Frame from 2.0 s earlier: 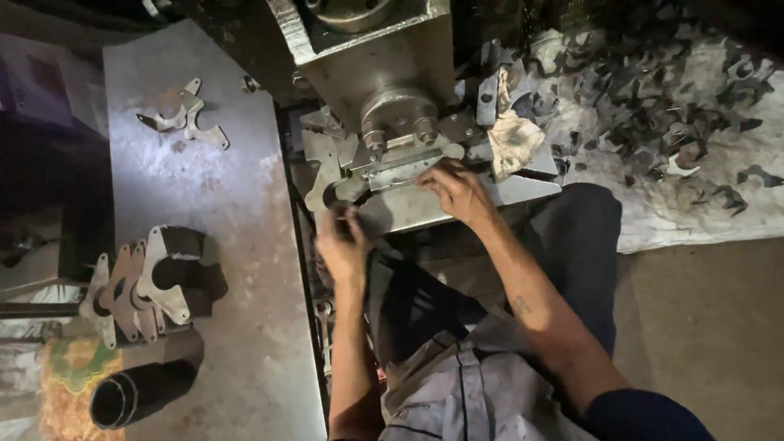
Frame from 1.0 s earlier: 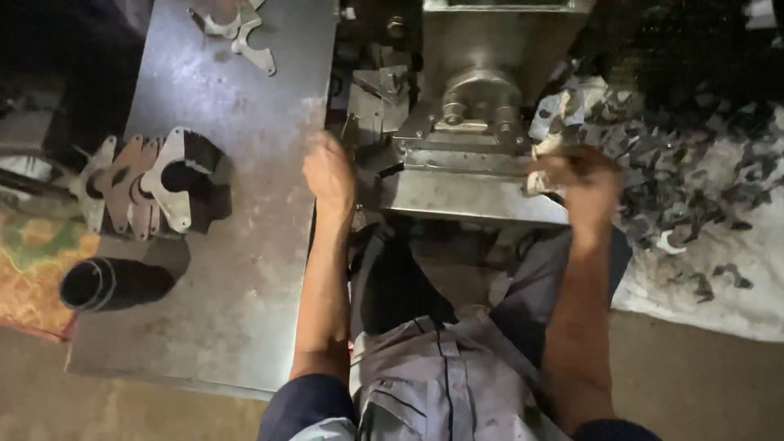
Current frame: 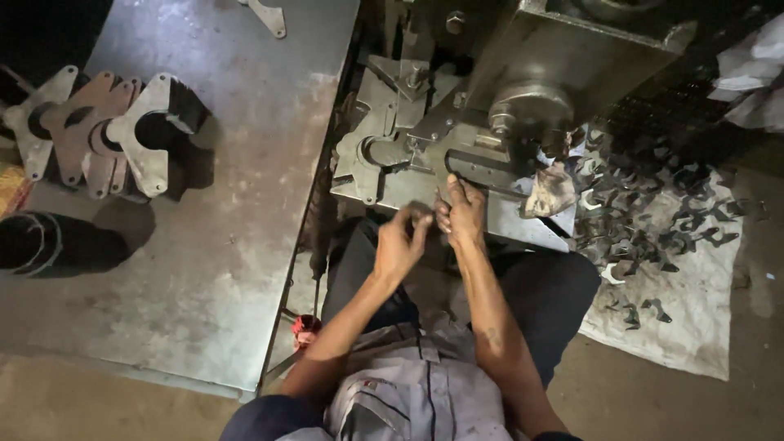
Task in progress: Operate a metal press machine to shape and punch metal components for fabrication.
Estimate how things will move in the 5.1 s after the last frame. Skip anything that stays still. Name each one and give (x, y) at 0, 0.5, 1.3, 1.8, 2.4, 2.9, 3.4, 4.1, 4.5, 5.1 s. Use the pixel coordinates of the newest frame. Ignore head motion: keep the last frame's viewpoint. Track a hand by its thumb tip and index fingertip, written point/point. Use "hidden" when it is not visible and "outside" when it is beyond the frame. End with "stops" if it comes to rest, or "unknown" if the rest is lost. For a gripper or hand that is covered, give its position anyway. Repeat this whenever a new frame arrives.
notched steel bracket plate: (441, 157) (442, 157) (460, 182) (502, 164) (506, 158) (509, 166) hidden hidden hidden hidden
notched steel bracket plate: (353, 152) (353, 152) (353, 152) (353, 152) (360, 134) (381, 147) (441, 159) (443, 158) (444, 159) (485, 179)
left hand: (427, 218)/(418, 216) (428, 234)/(426, 232) (449, 169)/(453, 164) (451, 216)/(453, 212) (350, 153)/(336, 163) (377, 155)/(370, 156) (435, 149)/(435, 162) (431, 212)/(423, 213) (439, 224)/(434, 216) (452, 175)/(470, 148)
right hand: (452, 177)/(444, 185) (454, 173)/(441, 188) (493, 206)/(488, 199) (494, 188)/(489, 183) (489, 182)/(499, 164) (533, 182)/(541, 167) (466, 190)/(450, 197) (453, 187)/(444, 196) (460, 183)/(447, 193) (491, 189)/(495, 180)

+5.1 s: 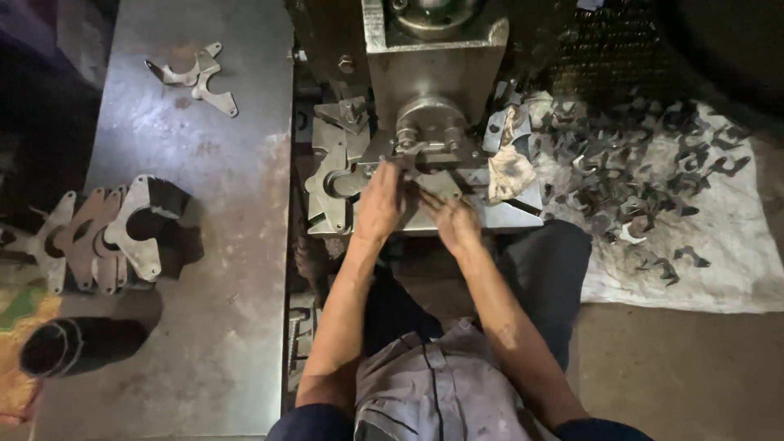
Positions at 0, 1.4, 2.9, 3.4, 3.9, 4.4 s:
notched steel bracket plate: (431, 184) (441, 168) hidden hidden hidden hidden
notched steel bracket plate: (321, 186) (321, 186) (390, 181) (382, 184) (387, 185) (415, 210)
left hand: (399, 191)/(404, 162) (408, 228)/(410, 220) (382, 177)/(383, 194) (380, 192)/(375, 207) (394, 247)/(379, 236) (395, 195)/(398, 189)
right hand: (441, 191)/(441, 182) (451, 195)/(436, 186) (427, 202)/(418, 208) (404, 205)/(399, 216) (435, 186)/(416, 210) (447, 210)/(434, 197)

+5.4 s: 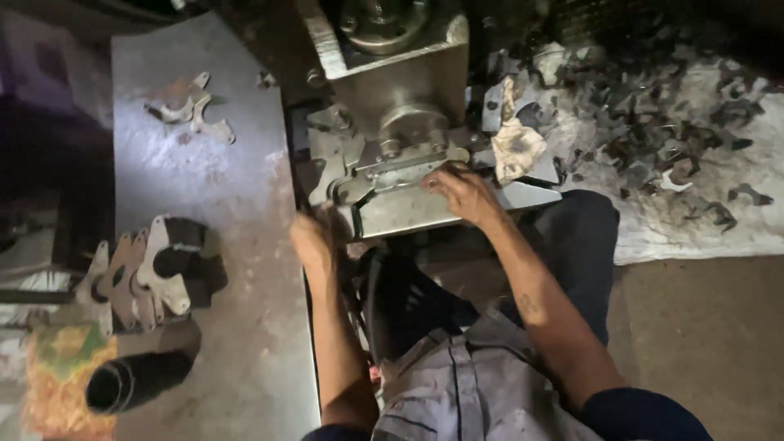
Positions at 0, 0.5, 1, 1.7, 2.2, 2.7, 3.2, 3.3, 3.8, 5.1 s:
notched steel bracket plate: (325, 190) (318, 201) (387, 205) (383, 178) (385, 178) (404, 176) (413, 179) (421, 165) (433, 163) hidden
notched steel bracket plate: hidden hidden (322, 200) (322, 200) (322, 200) (322, 200) (322, 200) (322, 200) (322, 200) (395, 179)
left hand: (324, 206)/(315, 222) (318, 204)/(308, 212) (390, 203)/(389, 220) (391, 226)/(391, 227) (405, 246)/(402, 246) (397, 188)/(391, 170) (405, 198)/(410, 191) (409, 205)/(414, 195) (352, 220)/(346, 218) (381, 185)/(382, 204)
right hand: (446, 187)/(427, 182) (455, 164)/(454, 152) (487, 164)/(478, 170) (404, 194)/(400, 203) (406, 193)/(403, 200) (437, 183)/(431, 187) (426, 205)/(418, 201) (430, 195)/(416, 190) (439, 189)/(429, 184) (415, 213)/(410, 219)

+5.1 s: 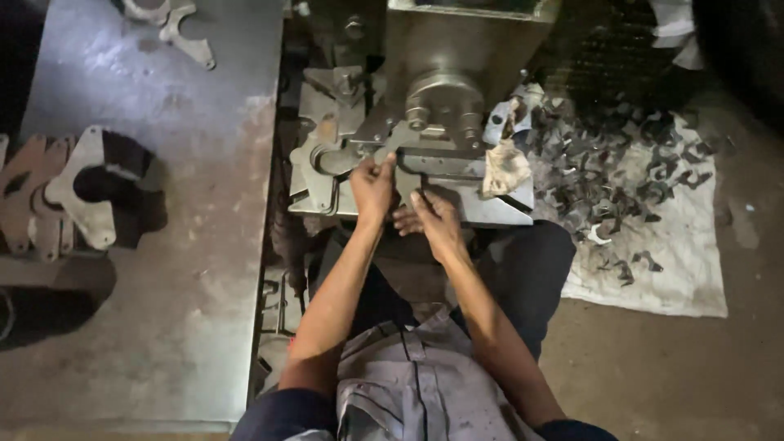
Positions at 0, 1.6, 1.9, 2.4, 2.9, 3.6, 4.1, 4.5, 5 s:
notched steel bracket plate: (398, 157) hidden (393, 190) (444, 148) (453, 144) (458, 163) (573, 113) hidden hidden
notched steel bracket plate: (306, 162) (306, 162) (306, 162) (306, 162) (317, 145) (355, 175) (402, 156) stops
right hand: (418, 193)/(408, 198) (465, 157)/(456, 150) (442, 191)/(436, 187) (446, 174)/(446, 168) (453, 174)/(454, 170) (470, 161)/(481, 151) (563, 163)/(554, 160) (417, 186)/(412, 196) (419, 185)/(416, 195)

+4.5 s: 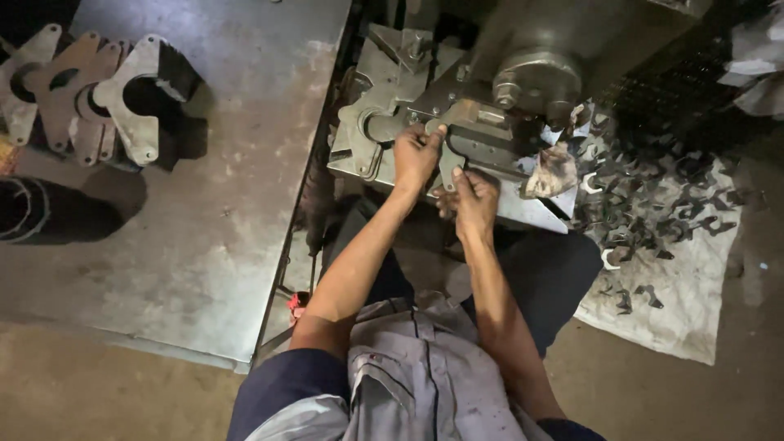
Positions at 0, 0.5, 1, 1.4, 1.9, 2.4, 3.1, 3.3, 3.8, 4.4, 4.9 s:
notched steel bracket plate: (446, 135) (446, 137) (475, 147) (464, 172) (507, 142) (517, 148) (654, 126) hidden hidden hidden hidden
notched steel bracket plate: (353, 123) (353, 123) (353, 123) (353, 123) (353, 123) (374, 115) (439, 169) (445, 150) (447, 145) (460, 144) (466, 178)
left hand: (443, 129)/(431, 149) (435, 218)/(427, 219) (465, 150)/(464, 123) (446, 157)/(451, 142) (446, 189)/(452, 179) (364, 122)/(349, 131) (434, 169)/(425, 181) (444, 146)/(441, 157) (448, 136)/(437, 153) (444, 193)/(434, 169) (446, 159)/(448, 160)
right hand: (458, 173)/(449, 182) (460, 173)/(454, 182) (501, 173)/(489, 169) (491, 195)/(485, 184) (498, 174)/(492, 163) (495, 173)/(504, 156) (606, 171)/(601, 164) (517, 184)/(509, 179) (461, 174)/(457, 183) (508, 176)/(476, 184) (506, 201)/(491, 185)

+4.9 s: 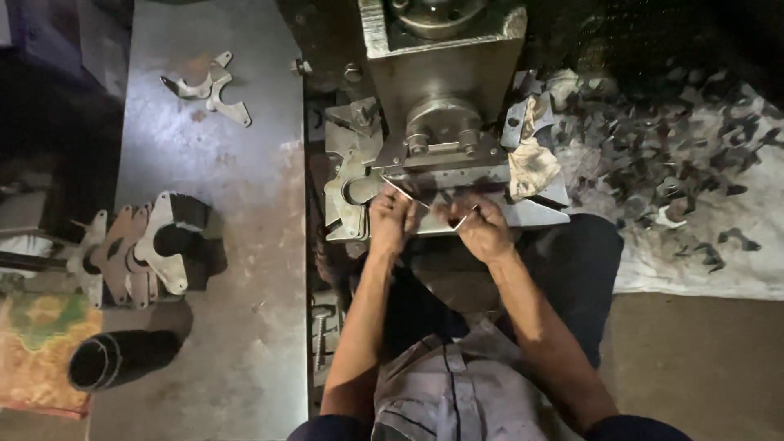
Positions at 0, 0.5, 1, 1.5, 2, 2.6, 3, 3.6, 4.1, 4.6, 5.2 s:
notched steel bracket plate: (429, 205) (446, 190) (455, 166) (451, 169) (455, 180) hidden hidden hidden hidden hidden hidden
notched steel bracket plate: (338, 192) (338, 192) (338, 192) (339, 192) (342, 201) (366, 212) (408, 208) (425, 210) (429, 208) (428, 203) (421, 207)
left hand: (410, 193)/(412, 193) (448, 238)/(458, 234) (448, 247)/(454, 243) (325, 204)/(321, 217) (329, 197)/(323, 203) (362, 219)/(355, 228) (403, 221)/(399, 231) (291, 223)/(276, 214) (306, 227)/(291, 222) (312, 224)/(286, 211) (273, 144)/(259, 134)
right hand: (467, 213)/(451, 203) (454, 210)/(453, 211) (440, 201)/(441, 194) (442, 201)/(441, 195) (447, 190)/(471, 160) (555, 173)/(535, 172) (428, 240)/(422, 243) (444, 241)/(448, 245) (448, 239)/(448, 241) (452, 233)/(455, 241) (446, 236)/(444, 241)

